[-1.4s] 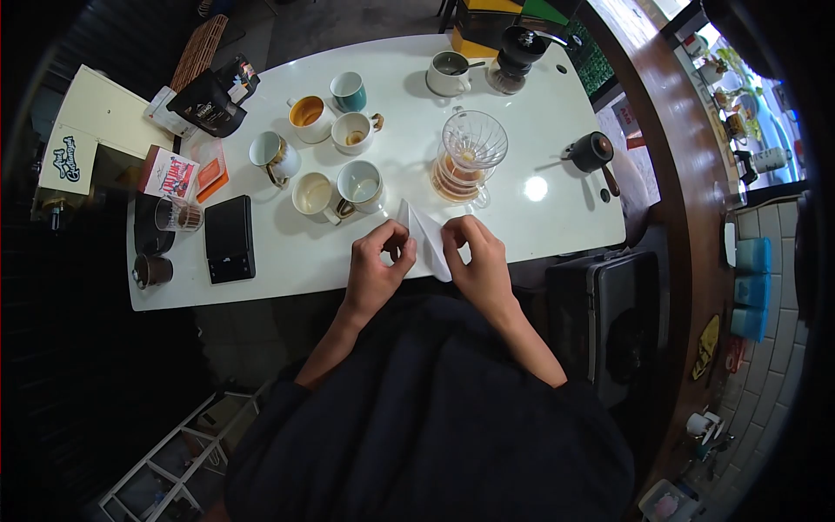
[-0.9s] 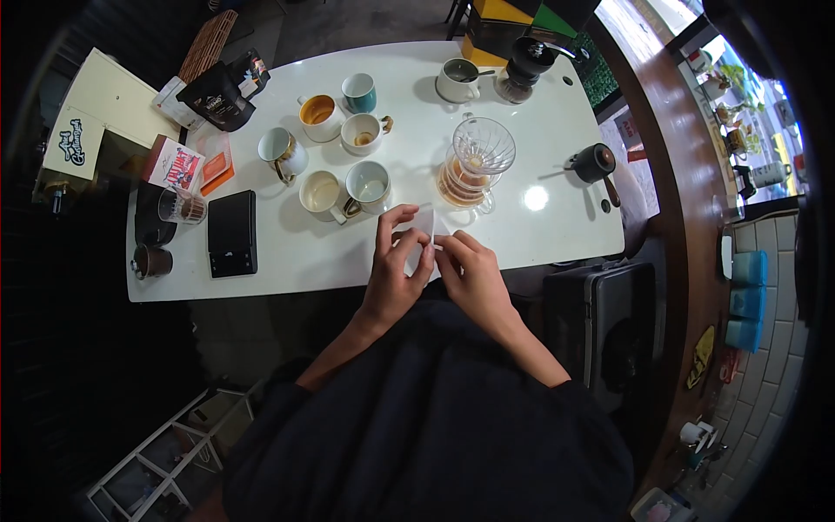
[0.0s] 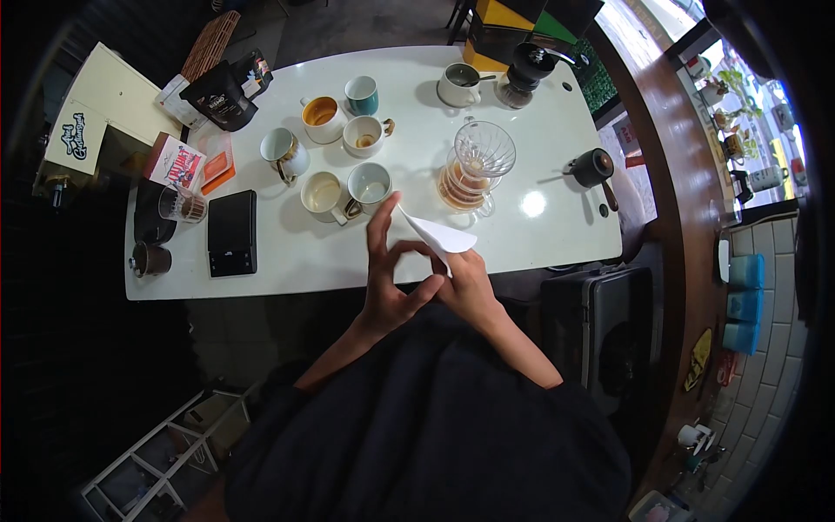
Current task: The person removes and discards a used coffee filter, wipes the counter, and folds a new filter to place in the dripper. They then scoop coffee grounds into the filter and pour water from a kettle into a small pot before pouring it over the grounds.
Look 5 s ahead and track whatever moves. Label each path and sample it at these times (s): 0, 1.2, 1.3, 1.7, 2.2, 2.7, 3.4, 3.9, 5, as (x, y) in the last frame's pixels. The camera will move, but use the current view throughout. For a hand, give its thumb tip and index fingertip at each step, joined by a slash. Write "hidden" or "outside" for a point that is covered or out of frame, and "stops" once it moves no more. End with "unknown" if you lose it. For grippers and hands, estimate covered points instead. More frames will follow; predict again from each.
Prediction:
white paper coffee filter: (440, 238) (415, 255) (417, 254) (423, 249) (429, 241) (424, 233) (430, 240) (429, 246) (424, 255)
left hand: (443, 279)/(427, 240) (384, 196)/(421, 194) (381, 198)/(420, 192) (387, 194)/(419, 184) (407, 199)/(430, 198) (411, 206)/(437, 206) (405, 212)/(439, 219) (410, 220)/(439, 229) (405, 226)/(444, 232)
right hand: (429, 269)/(423, 232) (405, 286)/(408, 267) (406, 284)/(409, 265) (407, 277)/(408, 243) (414, 267)/(413, 242) (418, 257)/(427, 236) (424, 270)/(423, 238) (424, 282)/(423, 254) (420, 284)/(426, 261)

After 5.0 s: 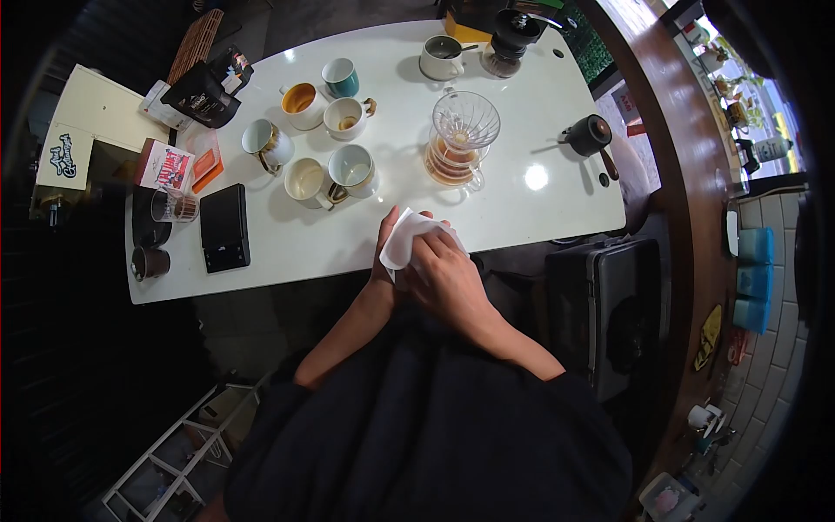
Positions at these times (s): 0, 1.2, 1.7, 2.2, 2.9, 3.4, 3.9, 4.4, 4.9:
white paper coffee filter: (411, 235) (474, 101) (467, 108) stops
clear ribbed glass of coffee grounds: (174, 207) (174, 207) (174, 207) (174, 207) (174, 207) (174, 207) (170, 207) (167, 209) (176, 243)
long metal spoon: hidden hidden hidden hidden hidden hidden (170, 188) (170, 194) (184, 235)
left hand: (388, 207)/(429, 210) (466, 167)/(483, 125) (459, 150)/(455, 132) (462, 162)/(455, 114) (271, 226)/(271, 228) (220, 289)/(197, 293) (186, 205)/(158, 211) (182, 208)/(157, 201) (196, 260)/(160, 220)
right hand: (404, 266)/(409, 242) (498, 110)/(492, 101) (495, 116)/(490, 110) (492, 102)/(493, 89) (408, 259)/(389, 256) (352, 293)/(333, 292) (206, 291)/(202, 288) (177, 289)/(173, 289) (170, 251)/(169, 242)

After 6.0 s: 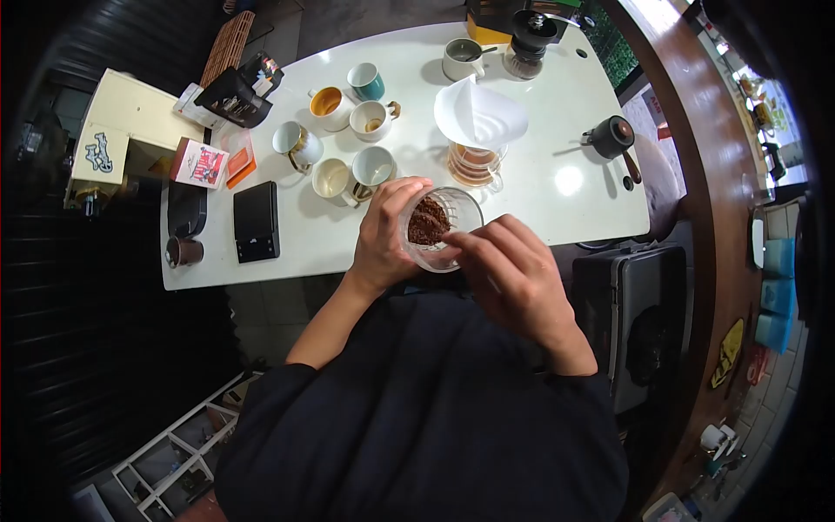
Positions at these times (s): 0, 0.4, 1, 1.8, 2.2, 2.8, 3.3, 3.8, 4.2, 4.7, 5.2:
clear ribbed glass of coffee grounds: (440, 227) (423, 179) (409, 135) (431, 137) (430, 136) (426, 136) (428, 141) (430, 143) (431, 139) (426, 139) (427, 145)
long metal spoon: (445, 232) (410, 180) (397, 126) (462, 112) (500, 99) (508, 93) (443, 125) (451, 118) (488, 104) (496, 102) (440, 126)
left hand: (461, 250)/(417, 184) (440, 197)/(405, 134) (430, 160)/(390, 96) (449, 162)/(407, 103) (449, 161)/(405, 101) (447, 162)/(400, 103) (454, 161)/(403, 107) (451, 163)/(406, 107) (453, 161)/(407, 105) (449, 163)/(402, 106) (452, 163)/(403, 112)
right hand: (464, 264)/(452, 237) (446, 232)/(419, 203) (426, 164)/(415, 145) (495, 100)/(479, 114) (544, 91)/(526, 101) (534, 117)/(526, 111) (466, 159)/(459, 140) (484, 114)/(468, 127) (534, 94)/(514, 107) (518, 129)/(509, 119) (463, 159)/(455, 140)

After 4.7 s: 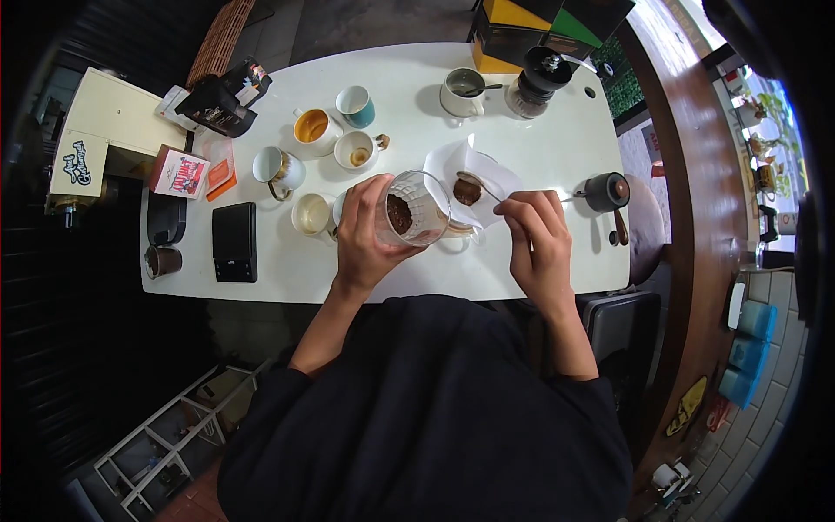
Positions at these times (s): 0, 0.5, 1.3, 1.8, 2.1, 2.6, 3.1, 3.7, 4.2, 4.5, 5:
clear ribbed glass of coffee grounds: (411, 210) (411, 221) (415, 218) (409, 228) (411, 252) (302, 286) (182, 270) (179, 228) stops
long metal spoon: (492, 193) (426, 229) (480, 211) (509, 191) (451, 258) (283, 289) (177, 261) (171, 217) (172, 217) hidden hidden
left hand: (433, 234)/(388, 174) (436, 238)/(389, 185) (438, 242)/(392, 183) (435, 251)/(386, 195) (440, 274)/(386, 219) (335, 298)/(277, 261) (197, 276)/(174, 257) (192, 226)/(171, 220) (181, 248)/(156, 250) (224, 285)/(191, 263) (428, 266)/(402, 228)
right hand: (510, 217)/(502, 207) (447, 250)/(441, 236) (528, 195)/(506, 204) (531, 208)/(524, 205) (491, 260)/(483, 261) (313, 284)/(284, 254) (195, 296)/(188, 268) (205, 290)/(210, 294) (221, 284)/(230, 291) (260, 292)/(273, 303) (655, 267)/(640, 269)

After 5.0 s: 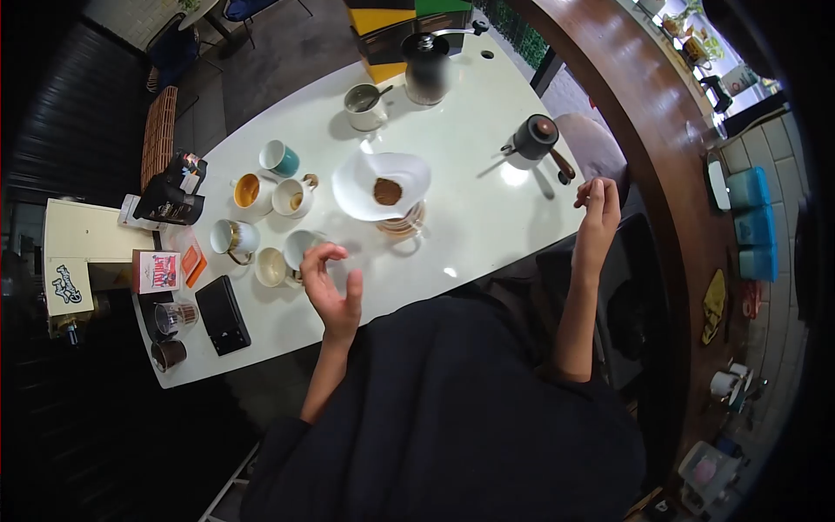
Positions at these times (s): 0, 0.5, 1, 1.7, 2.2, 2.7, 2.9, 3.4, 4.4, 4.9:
black gooseneck kettle with wooden handle: (534, 138) (536, 136) (530, 137) (475, 102) (462, 95) (466, 87) (467, 93) (468, 104) (456, 89) (481, 93)
left hand: (360, 271)/(329, 246) (351, 242)/(330, 231) (378, 232)/(358, 212) (389, 227)/(372, 209) (396, 226)/(370, 204) (406, 226)/(375, 198) (407, 228)/(379, 199) unknown
right hand: (598, 181)/(585, 190) (555, 150)/(543, 162) (539, 152)/(538, 169) (499, 129)/(508, 159) (484, 122)/(497, 156) (490, 116)/(501, 150) unknown

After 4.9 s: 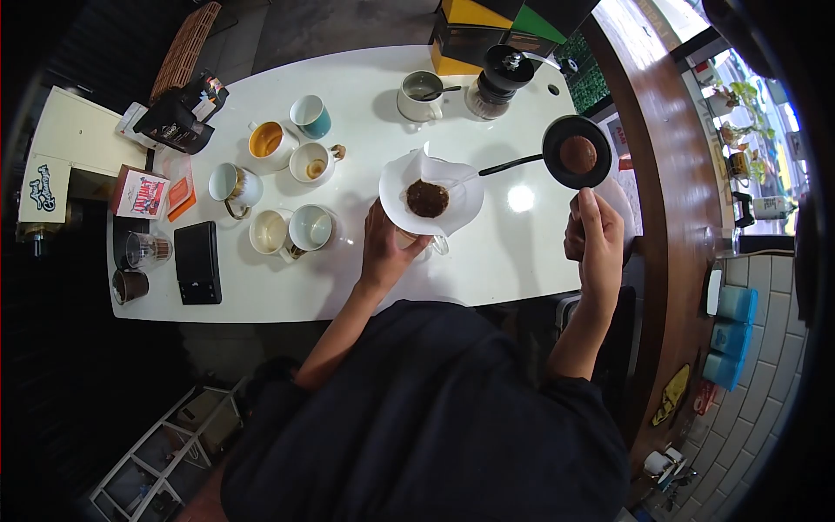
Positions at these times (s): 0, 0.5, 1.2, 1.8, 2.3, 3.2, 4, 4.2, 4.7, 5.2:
black gooseneck kettle with wooden handle: (575, 153) (560, 159) (535, 134) (549, 139) (562, 149) (538, 129) (527, 118) (524, 121) (535, 127) (536, 129)
right hand: (583, 189)/(575, 220) (570, 197)/(566, 229) (546, 171)/(544, 205) (558, 176)/(554, 209) (569, 185)/(567, 219) (549, 167)/(551, 204) (537, 157)/(543, 197) (536, 159)/(543, 199) (544, 165)/(550, 205) (544, 168)/(550, 208)

